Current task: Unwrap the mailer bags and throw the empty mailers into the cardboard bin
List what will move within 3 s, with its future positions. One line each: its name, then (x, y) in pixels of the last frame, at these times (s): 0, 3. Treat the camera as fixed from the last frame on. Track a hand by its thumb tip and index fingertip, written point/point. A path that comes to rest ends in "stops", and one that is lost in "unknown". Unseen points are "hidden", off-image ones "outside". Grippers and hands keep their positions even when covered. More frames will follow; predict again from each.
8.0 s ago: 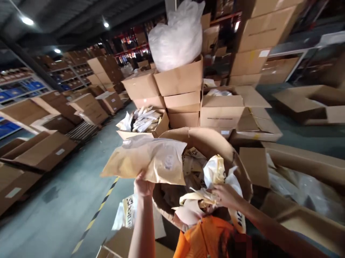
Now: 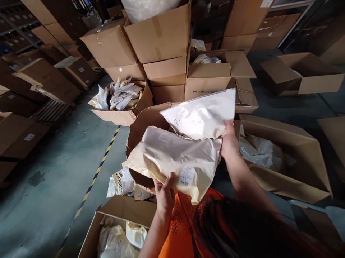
glossy white mailer with yellow edge: (201, 117) (138, 203)
left hand: (170, 172)/(157, 165) (118, 203)/(113, 204)
right hand: (228, 119)/(216, 121) (156, 188)/(156, 170)

